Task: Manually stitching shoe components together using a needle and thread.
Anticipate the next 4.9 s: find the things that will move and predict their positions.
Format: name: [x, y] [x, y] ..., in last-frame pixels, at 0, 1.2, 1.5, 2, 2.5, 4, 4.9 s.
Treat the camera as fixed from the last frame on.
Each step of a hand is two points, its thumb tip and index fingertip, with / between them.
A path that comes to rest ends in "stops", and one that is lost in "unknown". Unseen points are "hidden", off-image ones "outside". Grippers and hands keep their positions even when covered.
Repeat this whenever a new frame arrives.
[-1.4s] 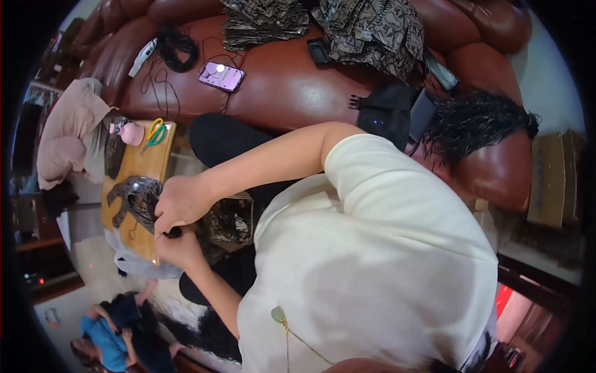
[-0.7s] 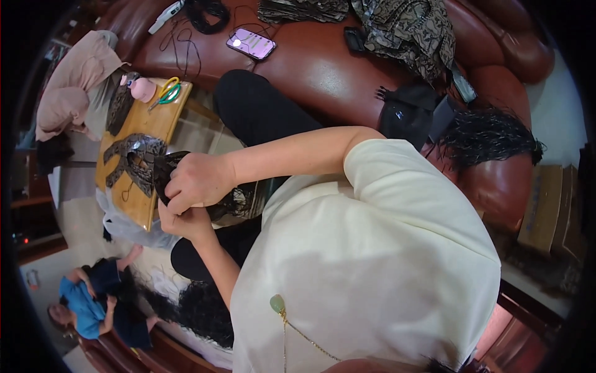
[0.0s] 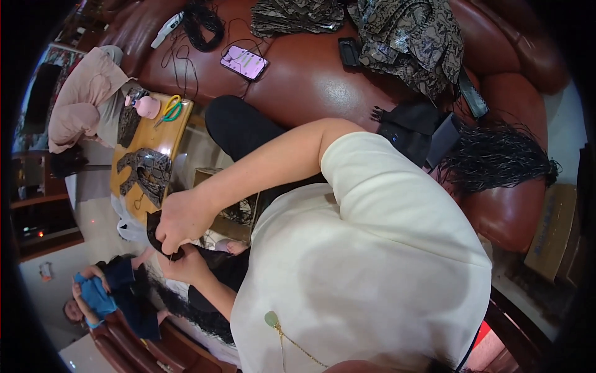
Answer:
snakeskin-pattern shoe upper: [156, 233] [183, 252] [148, 256] [143, 267] [154, 254] [155, 246] [159, 261]
needle with black thread: hidden [204, 254] [194, 199] outside [201, 206] [174, 247] hidden
left hand: [177, 240]/[168, 239] [192, 255]/[182, 255] [159, 257]/[153, 259] [152, 266]/[150, 270] [157, 264]/[147, 257] [166, 256]/[150, 255] [176, 273]/[174, 276]
right hand: [178, 246]/[176, 245] [207, 245]/[203, 252] [192, 204]/[198, 203] unknown

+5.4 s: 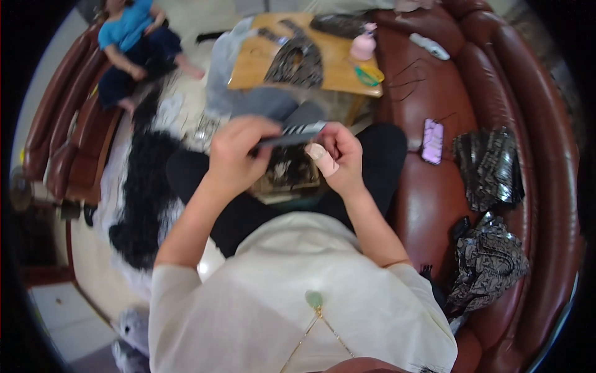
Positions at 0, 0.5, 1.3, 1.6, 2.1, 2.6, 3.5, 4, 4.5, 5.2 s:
snakeskin-pattern shoe upper: [284, 129] [286, 146] [295, 140] [283, 154] [288, 157] [303, 154] [281, 117] [301, 127] [307, 144] [294, 152]
needle with black thread: hidden [299, 160] [307, 157] [300, 162] [310, 161] [320, 154] [322, 183] [339, 179] [314, 213] [365, 175]
left hand: [267, 145]/[278, 132] [286, 165]/[289, 159] [283, 166]/[294, 158] [273, 160]/[279, 152] [284, 167]/[290, 163] [291, 172]/[298, 166] [276, 127]/[267, 107] [289, 153]/[293, 149] [294, 171]/[292, 171] [286, 172]/[284, 175]
right hand: [308, 153]/[308, 142] [304, 163]/[301, 162] [312, 163]/[315, 158] [306, 164]/[304, 160] [315, 164]/[312, 163] [321, 150]/[322, 143] [296, 148]/[295, 133] [305, 148]/[306, 137] [319, 151]/[300, 157] [338, 181]/[330, 175]

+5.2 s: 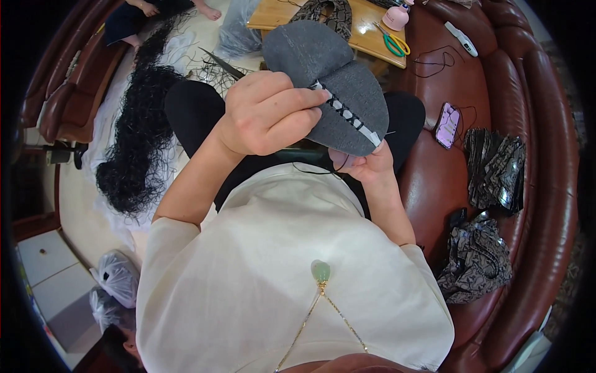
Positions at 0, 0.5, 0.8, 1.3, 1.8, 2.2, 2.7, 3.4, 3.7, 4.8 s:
snakeskin-pattern shoe upper: [326, 86] [316, 85] [304, 90] [269, 63] [170, 23] [102, 49] [156, 26] [443, 169] [427, 78] [337, 84]
needle with black thread: [387, 134] [393, 120] [392, 119] [378, 113] [544, 251] [521, 228] [505, 154] [467, 372] [514, 282] [351, 102]
left hand: [313, 106]/[309, 110] [306, 98]/[306, 86] [304, 92]/[298, 83] [265, 71]/[262, 60] [149, 38]/[145, 26] [97, 63]/[93, 55] [129, 34]/[111, 37] [440, 139]/[447, 127] [406, 78]/[413, 65] [327, 61]/[336, 67]
right hand: [358, 135]/[350, 126] [368, 118]/[363, 116] [352, 106]/[344, 106] [388, 119]/[390, 115] [547, 245]/[543, 247] [529, 225]/[518, 226] [509, 155]/[514, 151] [471, 358]/[472, 361] [506, 281]/[515, 280] [373, 127]/[359, 105]

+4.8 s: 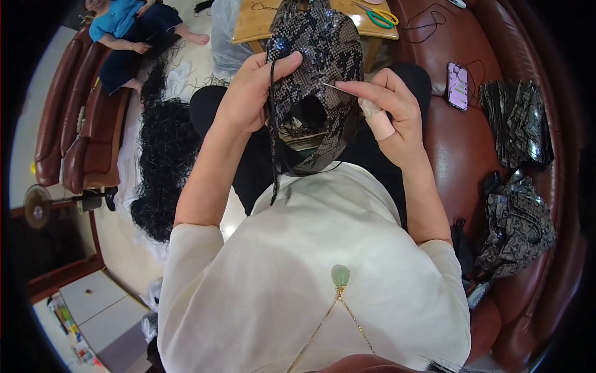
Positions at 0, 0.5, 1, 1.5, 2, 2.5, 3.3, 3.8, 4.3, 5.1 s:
snakeskin-pattern shoe upper: [315, 75] [319, 77] [315, 73] [314, 72] [318, 72] [317, 80] [316, 89] [317, 82] [323, 90] [320, 88]
needle with black thread: [335, 88] [336, 87] [335, 86] [331, 85] [333, 86] [332, 86] [336, 96] [345, 90] [346, 100] [348, 90]
left hand: [296, 55]/[309, 58] [308, 72]/[313, 69] [304, 80]/[310, 69] [300, 80]/[309, 67] [312, 87]/[314, 69] [306, 83]/[313, 73] [314, 98]/[320, 83] [317, 101]/[322, 86] [322, 101]/[326, 87] [320, 92]/[323, 83]
right hand: [366, 106]/[343, 88] [367, 108]/[344, 92] [366, 112]/[346, 93] [365, 112]/[341, 94] [368, 104]/[344, 88] [364, 92]/[343, 87] [349, 93]/[335, 98] [362, 95]/[347, 95] [359, 99]/[344, 100] [364, 91]/[348, 93]

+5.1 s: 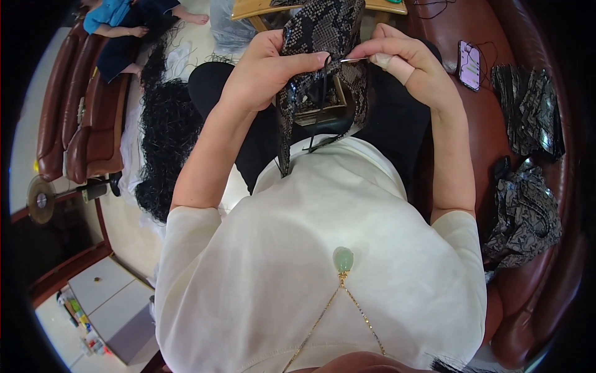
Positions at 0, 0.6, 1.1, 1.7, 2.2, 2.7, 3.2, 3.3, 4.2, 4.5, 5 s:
needle with black thread: [353, 60] [347, 63] [352, 70] [352, 68] [354, 68] [352, 72] [351, 76] [350, 75] [353, 72] [347, 70] [344, 68]
left hand: [322, 61]/[325, 52] [318, 62]/[324, 53] [321, 71]/[328, 56] [328, 68]/[332, 56] [324, 65]/[328, 55] [324, 79]/[330, 60] [321, 95]/[327, 64] [320, 93]/[324, 61] [326, 88]/[327, 63] [322, 85]/[320, 60] [320, 79]/[314, 62]
right hand: [371, 61]/[354, 63] [362, 61]/[345, 64] [365, 68]/[349, 72] [364, 64]/[349, 69] [365, 65]/[350, 71] [364, 71]/[350, 75] [362, 74]/[347, 80] [362, 74]/[348, 78] [367, 74]/[351, 75] [369, 76]/[354, 74] [362, 71]/[355, 68]

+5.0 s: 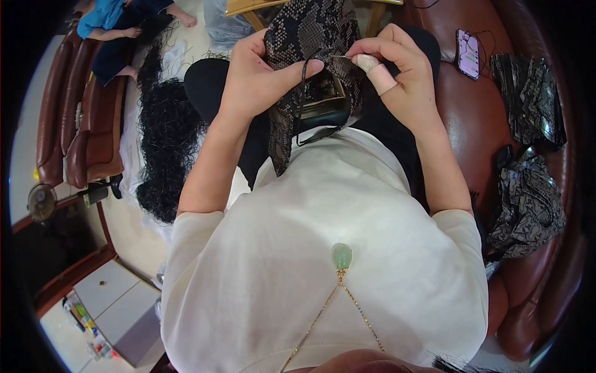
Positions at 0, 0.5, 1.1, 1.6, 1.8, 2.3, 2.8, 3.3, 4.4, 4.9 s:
snakeskin-pattern shoe upper: [312, 54] [340, 65] [342, 70] [328, 74] [325, 76] [310, 63] [298, 59] [301, 60] [360, 124] [343, 114]
needle with black thread: [341, 57] [337, 53] [332, 48] [336, 51] [329, 47] [330, 30] outside [516, 100] hidden [349, 122]
left hand: [317, 69]/[310, 51] [324, 96]/[324, 92] [328, 92]/[336, 85] [314, 86]/[325, 72] [304, 82]/[316, 69] [292, 70]/[304, 52] [286, 69]/[287, 43] [283, 72]/[290, 44] [327, 132]/[327, 137] [316, 132]/[309, 133]
right hand: [360, 60]/[352, 57] [349, 81]/[350, 72] [347, 92]/[371, 58] [360, 68]/[351, 63] [338, 65]/[331, 64] [319, 29]/[309, 23] [447, 3]/outside [520, 100]/[515, 97] [468, 79]/[450, 59] [383, 127]/[367, 119]

